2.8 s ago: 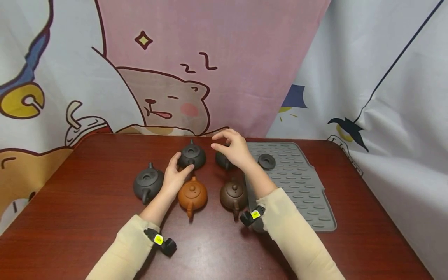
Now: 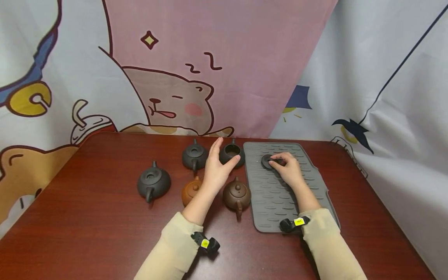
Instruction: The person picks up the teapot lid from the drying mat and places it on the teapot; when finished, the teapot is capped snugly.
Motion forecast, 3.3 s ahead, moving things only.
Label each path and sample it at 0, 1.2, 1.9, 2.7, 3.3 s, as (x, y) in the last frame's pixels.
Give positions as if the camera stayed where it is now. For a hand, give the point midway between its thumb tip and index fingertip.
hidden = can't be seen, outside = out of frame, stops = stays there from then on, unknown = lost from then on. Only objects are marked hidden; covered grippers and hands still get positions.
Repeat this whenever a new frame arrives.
dark gray teapot lid: (270, 161) (271, 160) (255, 143) (237, 144) (233, 149)
left hand: (235, 146) (230, 154) unknown
right hand: (276, 160) (277, 157) (260, 142) (242, 142) (238, 146)

